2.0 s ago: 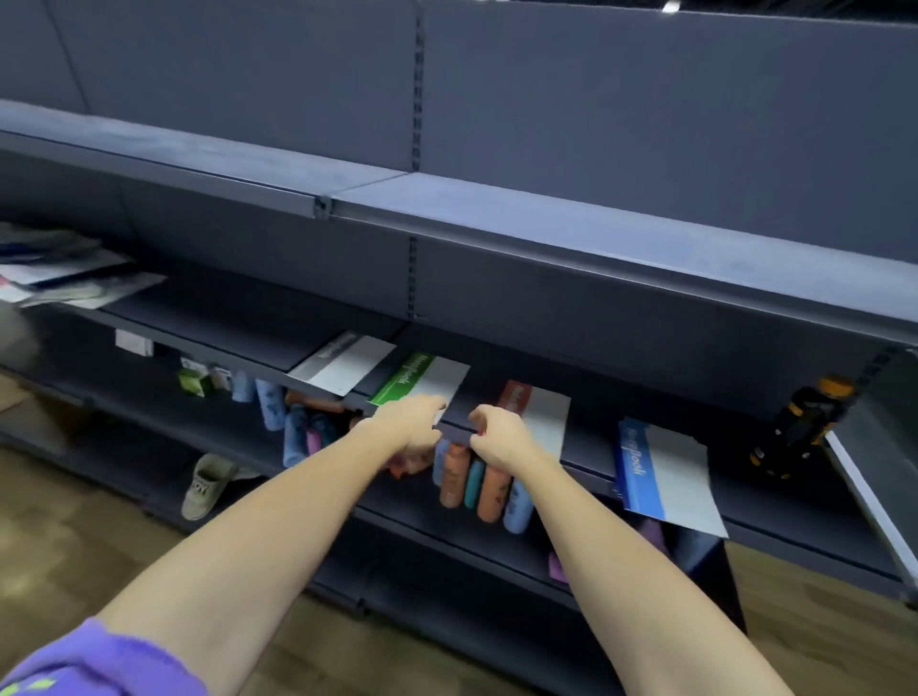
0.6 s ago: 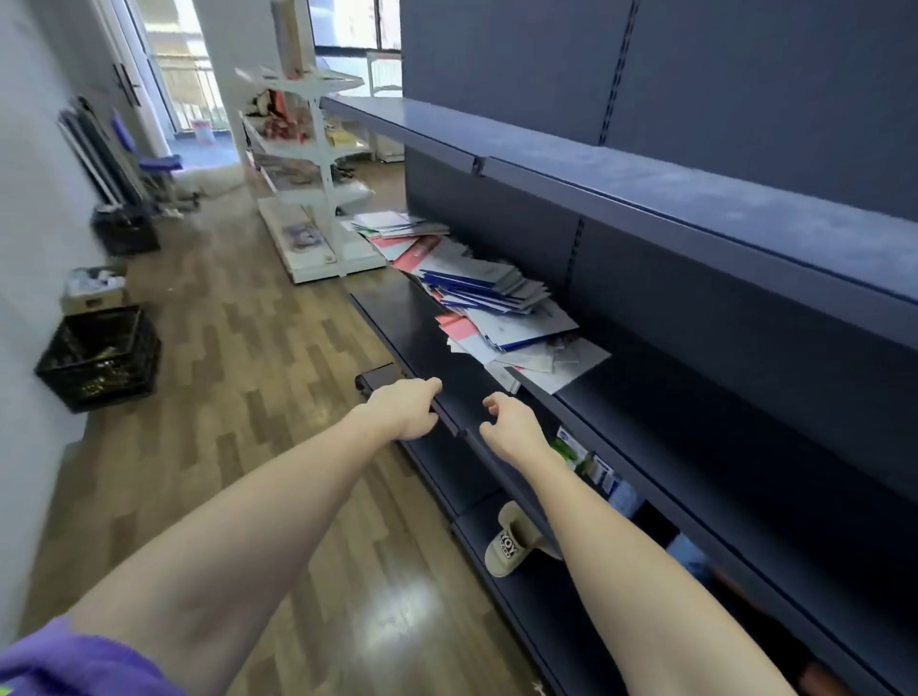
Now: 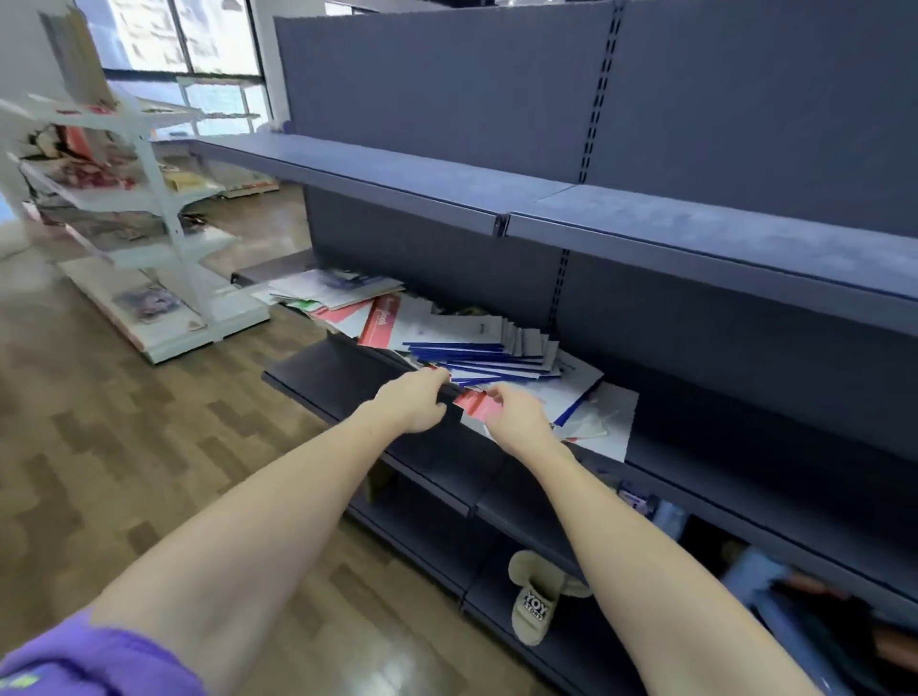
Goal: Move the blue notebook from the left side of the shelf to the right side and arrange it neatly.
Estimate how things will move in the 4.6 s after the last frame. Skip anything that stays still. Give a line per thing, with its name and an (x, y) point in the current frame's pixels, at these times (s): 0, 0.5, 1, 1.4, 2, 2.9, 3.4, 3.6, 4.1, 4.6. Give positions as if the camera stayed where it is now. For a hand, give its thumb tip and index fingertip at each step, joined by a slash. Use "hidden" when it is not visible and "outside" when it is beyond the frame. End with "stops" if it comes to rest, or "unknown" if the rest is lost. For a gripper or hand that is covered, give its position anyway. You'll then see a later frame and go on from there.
blue and white notebook: hidden (463, 326) (448, 326) (402, 320) (404, 334) (557, 449) (736, 638) (806, 662) outside outside
blue and white notebook: hidden hidden hidden (456, 326) (461, 348) (650, 530) outside outside outside outside
left hand: (440, 401)/(444, 375) (436, 349)/(442, 327) (442, 356)/(443, 334) (410, 335)/(409, 341) (405, 347)/(412, 350) (566, 426)/(590, 425) (770, 611)/(796, 612) (848, 649)/(860, 647) outside outside
right hand: (500, 414)/(487, 395) (491, 355)/(491, 337) (476, 355)/(496, 340) (463, 362)/(461, 340) (445, 386)/(452, 364) (695, 583)/(712, 553) outside outside outside outside

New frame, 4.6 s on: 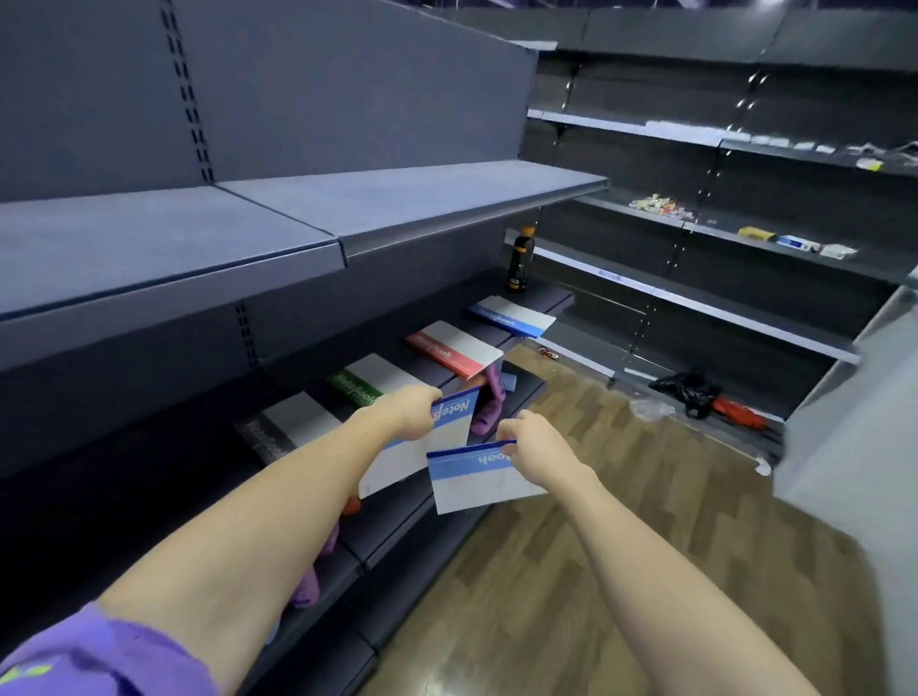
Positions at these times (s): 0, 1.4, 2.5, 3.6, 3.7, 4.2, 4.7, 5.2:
blue and white notebook: (419, 443) (505, 325) (512, 324) (541, 303) (543, 305) (528, 312) (533, 314) (541, 311)
blue and white notebook: (482, 476) (557, 314) (560, 305) (560, 305) (560, 305) (560, 305) (560, 305) hidden
left hand: (425, 415)/(440, 412) (492, 299)/(488, 304) (511, 297)/(490, 295) (527, 308)/(525, 310) (526, 307)/(524, 307) (520, 315)/(520, 314) (526, 318)/(524, 318) (525, 325)/(515, 326)
right hand: (507, 443)/(501, 442) (536, 287)/(534, 289) (513, 303)/(504, 298) (543, 291)/(540, 289) (543, 288)/(538, 285) (533, 305)/(519, 299) (536, 318)/(522, 318) (539, 327)/(527, 323)

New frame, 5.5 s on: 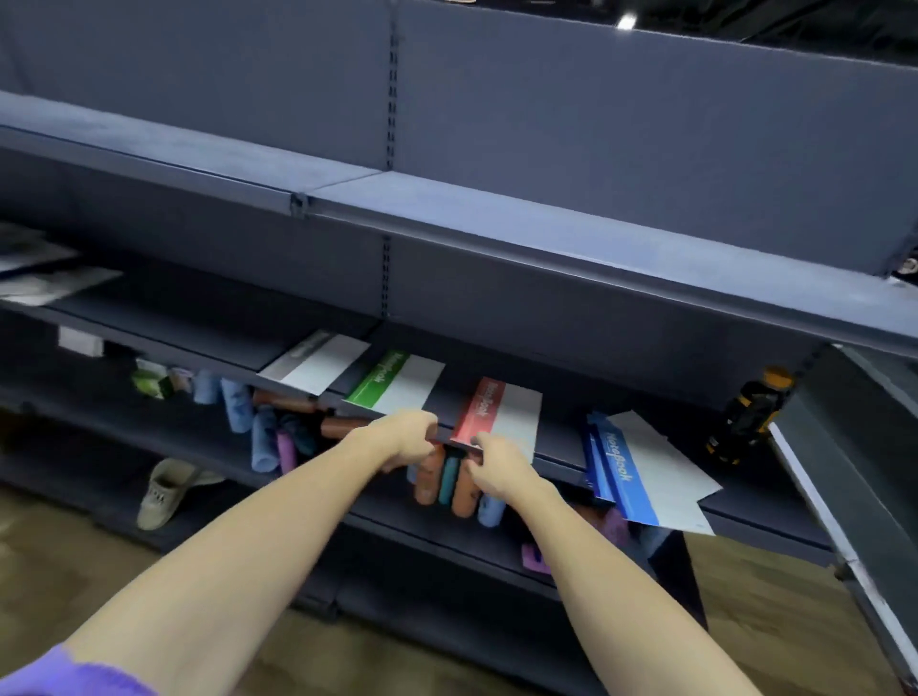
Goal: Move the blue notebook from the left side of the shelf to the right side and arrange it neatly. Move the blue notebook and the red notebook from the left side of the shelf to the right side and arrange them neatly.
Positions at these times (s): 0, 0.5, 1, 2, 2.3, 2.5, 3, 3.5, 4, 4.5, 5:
left hand: (432, 449)/(427, 441) (154, 452)/(150, 446) (11, 363)/(3, 356) outside outside outside outside outside outside outside outside
right hand: (471, 460)/(472, 446) (205, 443)/(214, 426) (55, 358)/(64, 345) outside outside outside outside outside outside outside outside

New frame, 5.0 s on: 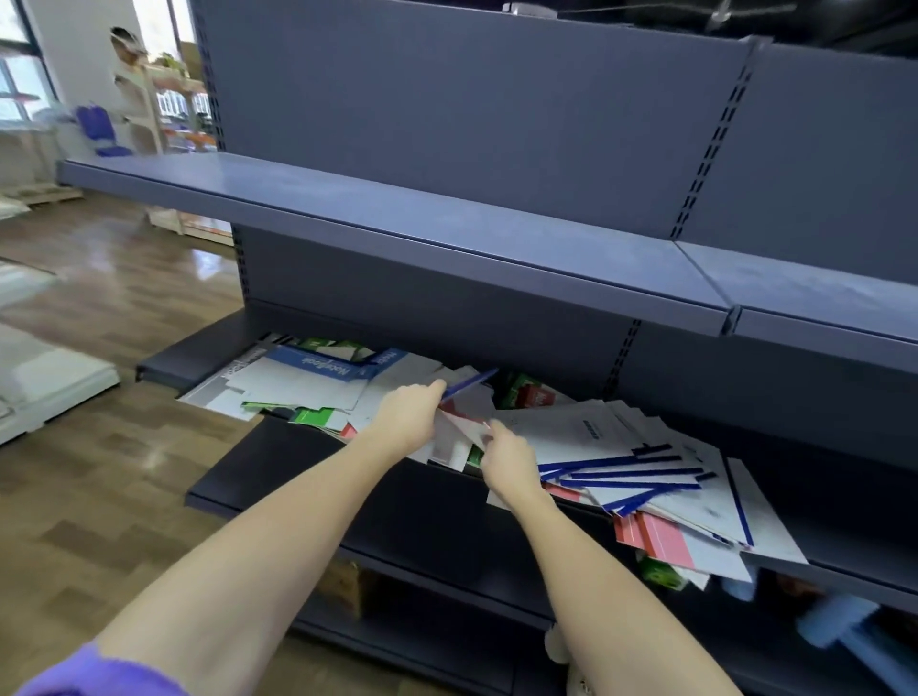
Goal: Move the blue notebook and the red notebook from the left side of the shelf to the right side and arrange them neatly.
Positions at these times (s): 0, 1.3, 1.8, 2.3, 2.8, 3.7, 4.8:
blue and white notebook: (456, 387) (912, 565) outside outside outside outside outside
red and white notebook: (465, 428) (878, 634) outside outside outside outside outside
left hand: (423, 407)/(439, 388) (871, 514)/(873, 508) outside outside outside outside outside
right hand: (494, 445)/(485, 426) outside outside outside outside outside outside

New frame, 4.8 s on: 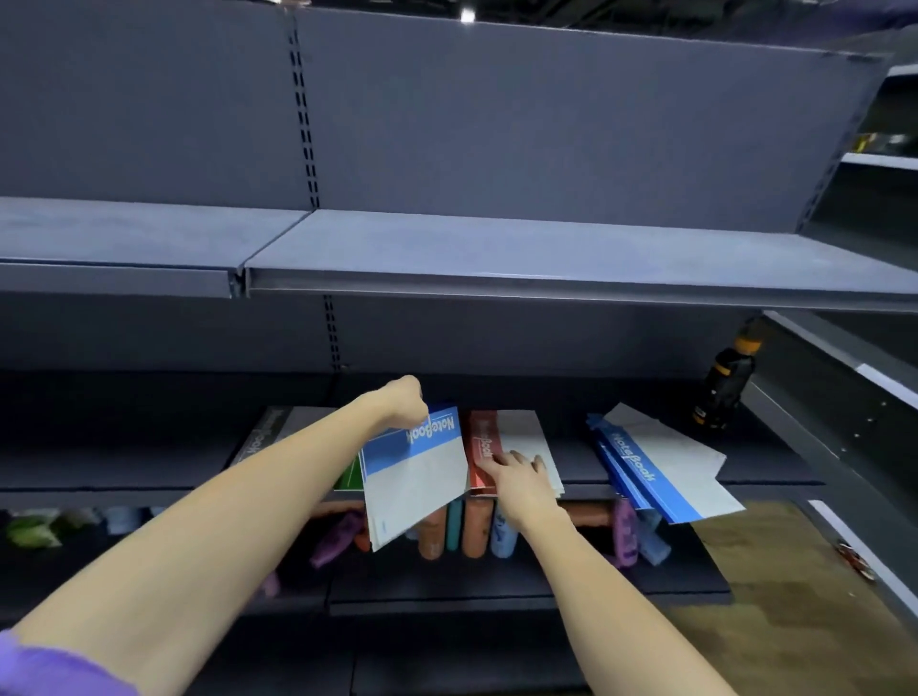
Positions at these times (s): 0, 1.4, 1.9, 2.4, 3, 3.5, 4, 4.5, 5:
blue and white notebook: (415, 475) (555, 508) (681, 478) (680, 464) (700, 491) hidden hidden hidden hidden
blue and white notebook: hidden hidden (629, 479) (625, 447) (641, 436) (670, 464) (689, 502) (689, 502) hidden
blue and white notebook: hidden hidden hidden hidden hidden (619, 430) (643, 445) (663, 440) (654, 468)
left hand: (405, 413)/(413, 411) (512, 479)/(523, 466) (609, 451)/(614, 441) (588, 424)/(595, 411) (616, 414)/(594, 401) (586, 410)/(572, 396) (612, 419)/(609, 406) (618, 422)/(615, 410) (603, 433)/(603, 423)
right hand: (517, 491)/(479, 452) (574, 524)/(586, 525) (718, 489)/(720, 486) (720, 462)/(704, 451) (677, 430)/(679, 452) (690, 456)/(696, 447) (671, 440)/(675, 461) (687, 445)/(687, 435) (690, 464)/(687, 453)

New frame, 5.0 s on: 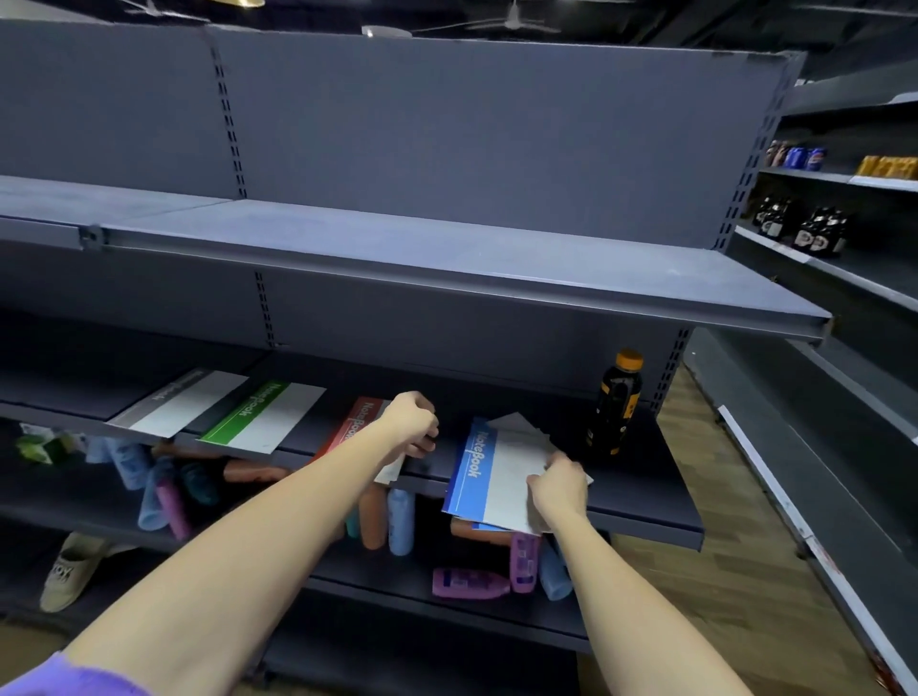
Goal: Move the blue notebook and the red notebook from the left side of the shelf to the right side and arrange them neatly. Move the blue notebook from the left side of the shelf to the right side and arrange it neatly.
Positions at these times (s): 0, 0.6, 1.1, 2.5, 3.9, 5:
left hand: (426, 424)/(433, 416) (298, 434)/(313, 431) (48, 502)/(66, 493) outside outside outside
right hand: (539, 479)/(547, 469) (371, 442)/(378, 432) (132, 489)/(142, 479) outside outside outside

